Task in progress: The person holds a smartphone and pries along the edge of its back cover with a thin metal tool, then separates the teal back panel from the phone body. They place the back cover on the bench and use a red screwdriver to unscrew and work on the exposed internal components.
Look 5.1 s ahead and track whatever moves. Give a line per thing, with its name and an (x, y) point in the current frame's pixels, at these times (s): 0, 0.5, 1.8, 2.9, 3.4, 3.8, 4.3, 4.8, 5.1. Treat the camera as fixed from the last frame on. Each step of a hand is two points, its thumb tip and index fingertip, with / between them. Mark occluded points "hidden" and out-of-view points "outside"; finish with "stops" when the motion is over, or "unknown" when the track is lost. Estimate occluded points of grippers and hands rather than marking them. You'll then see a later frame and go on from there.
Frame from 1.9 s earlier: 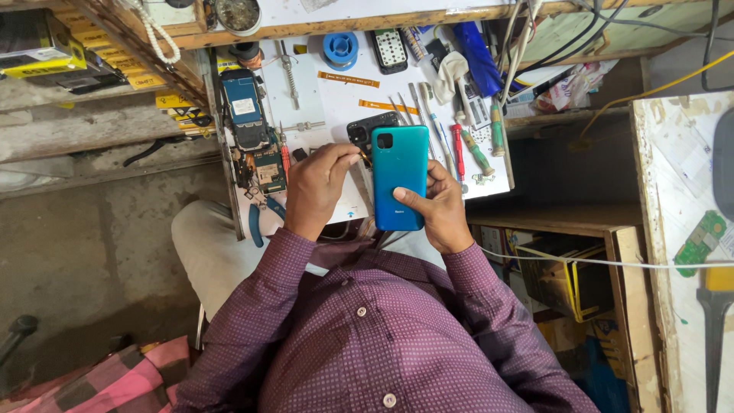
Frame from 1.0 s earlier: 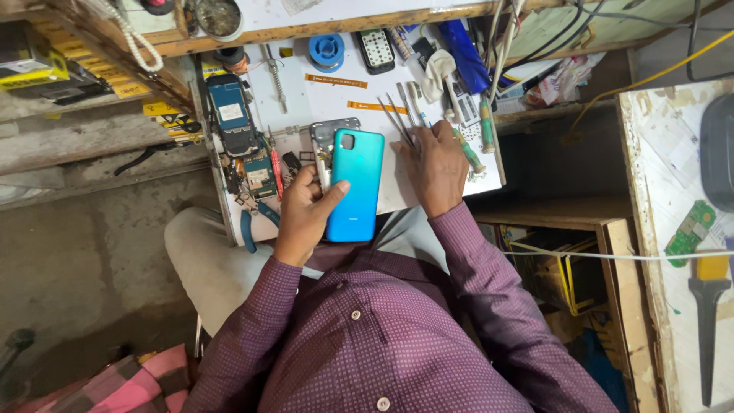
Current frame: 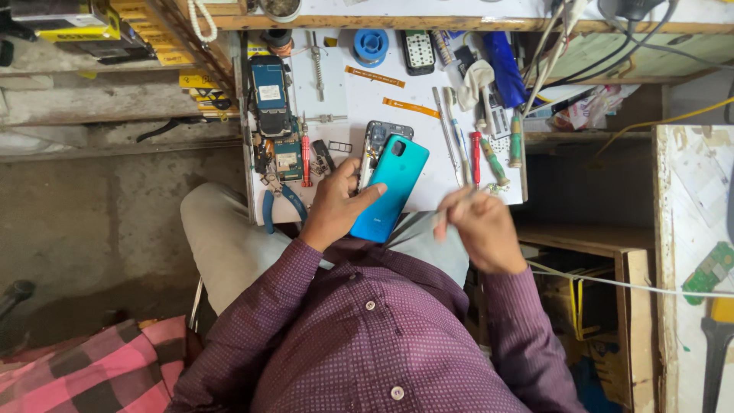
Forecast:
teal phone back cover: (390, 189) (399, 202) (387, 185) (378, 149) (431, 136) (400, 148) (388, 142) stops
smartphone body with exposed battery: (376, 161) (389, 171) (356, 158) (364, 155) (301, 148) (263, 147) (273, 149) (281, 154) (291, 155)
metal tweezers: (459, 204) (436, 142) (445, 125) (430, 132) stops
left hand: (382, 187)/(374, 170) (393, 199)/(382, 178) (369, 183)/(361, 163) (367, 153)/(369, 141) (306, 159)/(296, 131) (267, 160)/(251, 123) (277, 160)/(265, 128) (284, 164)/(271, 131) (294, 166)/(282, 132)
right hand: (452, 210)/(456, 215) (444, 139)/(440, 149) (446, 123)/(451, 115) (396, 202)/(405, 149) (463, 156)/(433, 139) (420, 173)/(422, 140) (400, 165)/(411, 128) (345, 151)/(349, 142) (347, 153)/(352, 145)

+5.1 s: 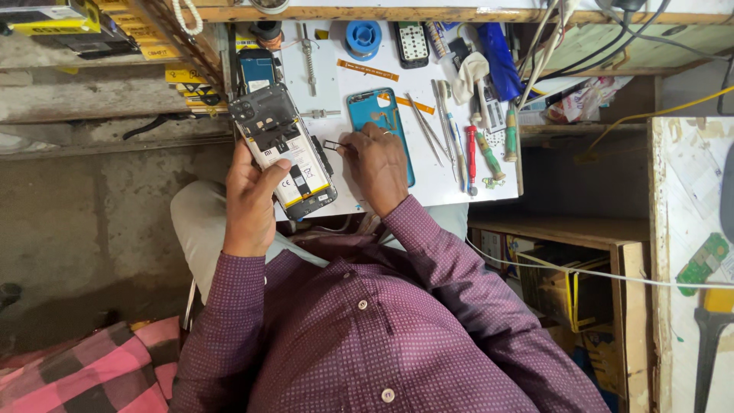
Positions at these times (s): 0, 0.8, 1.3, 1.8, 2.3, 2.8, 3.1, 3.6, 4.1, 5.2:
teal phone back cover: (376, 124) (376, 124) (376, 124) (376, 124) (376, 124) (366, 148) (339, 154) (337, 153) (349, 147) (349, 147)
smartphone body with exposed battery: (283, 151) (290, 151) (276, 148) (260, 149) (261, 149) (251, 145) (252, 148) (272, 153) (313, 153) (335, 164)
SIM card tray: (333, 146) (363, 133) (326, 139) stops
metal circuit board holder with spring: (312, 76) (312, 76) (312, 76) (310, 75) (309, 57) stops
left hand: (286, 162)/(274, 128) (294, 163)/(280, 126) (280, 158)/(267, 125) (265, 162)/(247, 126) (265, 160)/(248, 125) (257, 158)/(240, 123) (256, 161)/(240, 127) (274, 163)/(260, 131) (315, 164)/(304, 130) (335, 170)/(326, 137)
right hand: (340, 149)/(345, 141) (373, 139)/(380, 128) (392, 142)/(386, 128) (328, 116)/(329, 109) (333, 91)/(331, 80) (377, 163)/(378, 138) (350, 166)/(351, 142) (362, 170)/(329, 146) (366, 162)/(361, 143) (477, 164)/(480, 142)

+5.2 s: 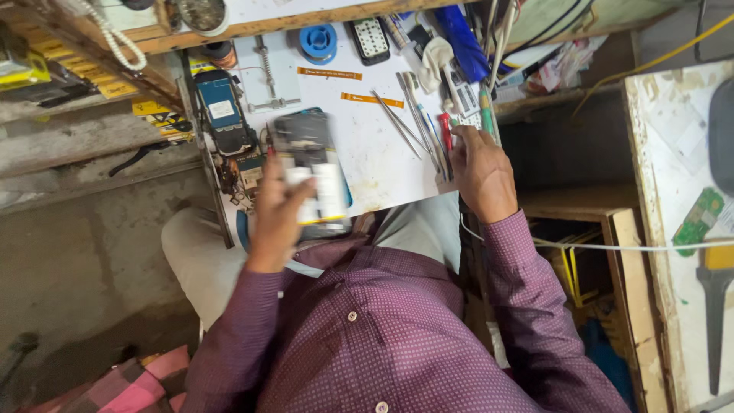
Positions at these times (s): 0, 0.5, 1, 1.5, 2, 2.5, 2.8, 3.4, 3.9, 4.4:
smartphone body with exposed battery: (312, 174) (375, 176) (380, 186) (381, 192) (382, 192) (382, 191) (384, 192) (384, 193) (384, 193) (377, 171)
red screwdriver: (446, 134) (457, 120) (498, 123) (479, 140) (451, 160) (445, 160) (434, 167) (436, 166) (432, 162) (414, 136)
left hand: (312, 180)/(298, 148) (378, 180)/(371, 163) (384, 190)/(379, 167) (384, 193)/(379, 174) (385, 193)/(381, 173) (386, 193)/(382, 173) (388, 194)/(383, 174) (388, 195)/(384, 173) (388, 193)/(378, 173) (387, 179)/(350, 137)
right hand: (456, 151)/(456, 129) (461, 147)/(468, 115) (493, 130)/(493, 119) (465, 151)/(466, 143) (435, 165)/(476, 133) (429, 166)/(467, 136) (423, 171)/(448, 149) (421, 168)/(445, 155) (421, 158)/(439, 155) (407, 136)/(421, 125)

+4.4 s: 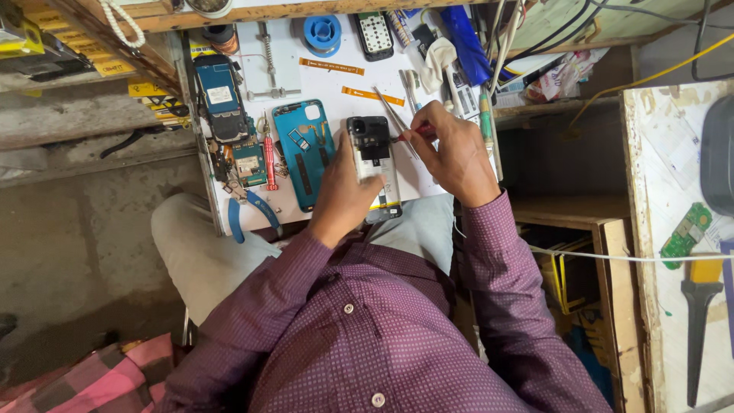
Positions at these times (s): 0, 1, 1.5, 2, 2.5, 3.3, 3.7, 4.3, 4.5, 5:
red screwdriver: (413, 134) (401, 130) (401, 133) (401, 135) (406, 135) (406, 134) (428, 142) (401, 177) (426, 162) (457, 146)
left hand: (383, 176)/(348, 131) (376, 224)/(358, 166) (379, 224)/(355, 166) (380, 225)/(357, 167) (378, 223)/(356, 168) (374, 219)/(355, 164) (362, 184)/(353, 162) (348, 180)/(346, 176) (306, 173)/(303, 169) (317, 182)/(306, 171)
right hand: (406, 133)/(420, 124) (396, 135)/(404, 120) (403, 134)/(405, 131) (404, 140)/(401, 134) (410, 140)/(402, 132) (408, 135)/(403, 127) (426, 144)/(425, 138) (403, 179)/(397, 173) (424, 161)/(429, 159) (450, 151)/(458, 141)

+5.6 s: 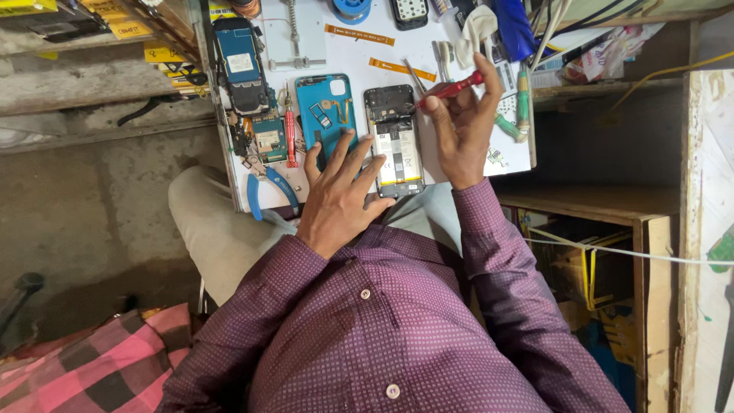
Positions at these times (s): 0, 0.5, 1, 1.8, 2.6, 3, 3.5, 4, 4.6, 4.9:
red screwdriver: (450, 89) (438, 92) (416, 101) (419, 88) (416, 86) (416, 85) (415, 88) (419, 84) stops
left hand: (392, 203)/(380, 160) (391, 203)/(379, 162) (391, 201)/(379, 161) (391, 200)/(379, 158) (391, 198)/(379, 154) (392, 199)/(380, 155) (392, 200)/(380, 156) (392, 199)/(381, 154) (390, 191)/(374, 149) (376, 174)/(362, 137)
right hand: (429, 99)/(478, 57) (422, 104)/(459, 61) (400, 109)/(409, 77) (409, 102)/(426, 58) (411, 104)/(429, 59) (412, 105)/(430, 59) (408, 104)/(430, 54) (407, 105)/(433, 54) (411, 104)/(441, 55) (412, 102)/(443, 59)

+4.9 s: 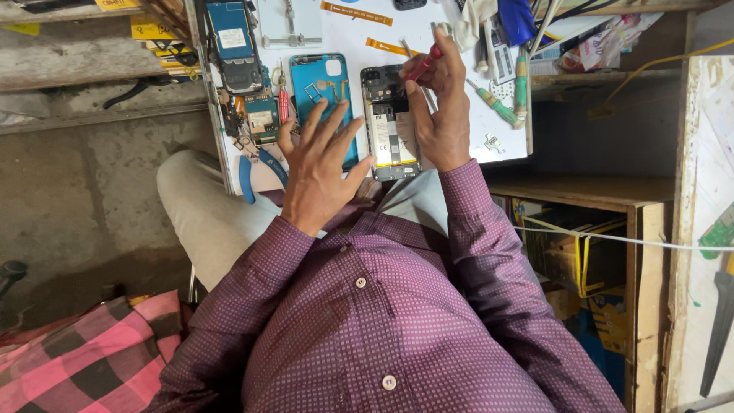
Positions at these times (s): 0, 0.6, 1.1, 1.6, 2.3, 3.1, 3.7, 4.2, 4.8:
red screwdriver: (422, 67) (435, 92) (433, 97) (477, 96) (440, 77) (398, 85) (402, 73) (401, 70) (400, 66)
left hand: (372, 159)/(359, 120) (374, 140)/(368, 126) (342, 127)/(337, 127) (325, 124)/(316, 121) (389, 187)/(375, 138) (390, 185)/(376, 139) (389, 185)/(375, 139) (389, 181)/(372, 133) (389, 180)/(370, 131)
right hand: (410, 85)/(443, 39) (421, 105)/(469, 54) (417, 107)/(468, 59) (459, 104)/(519, 65) (422, 87)/(473, 41) (394, 102)/(400, 60) (399, 84)/(405, 41) (401, 80)/(413, 32) (392, 83)/(411, 30)

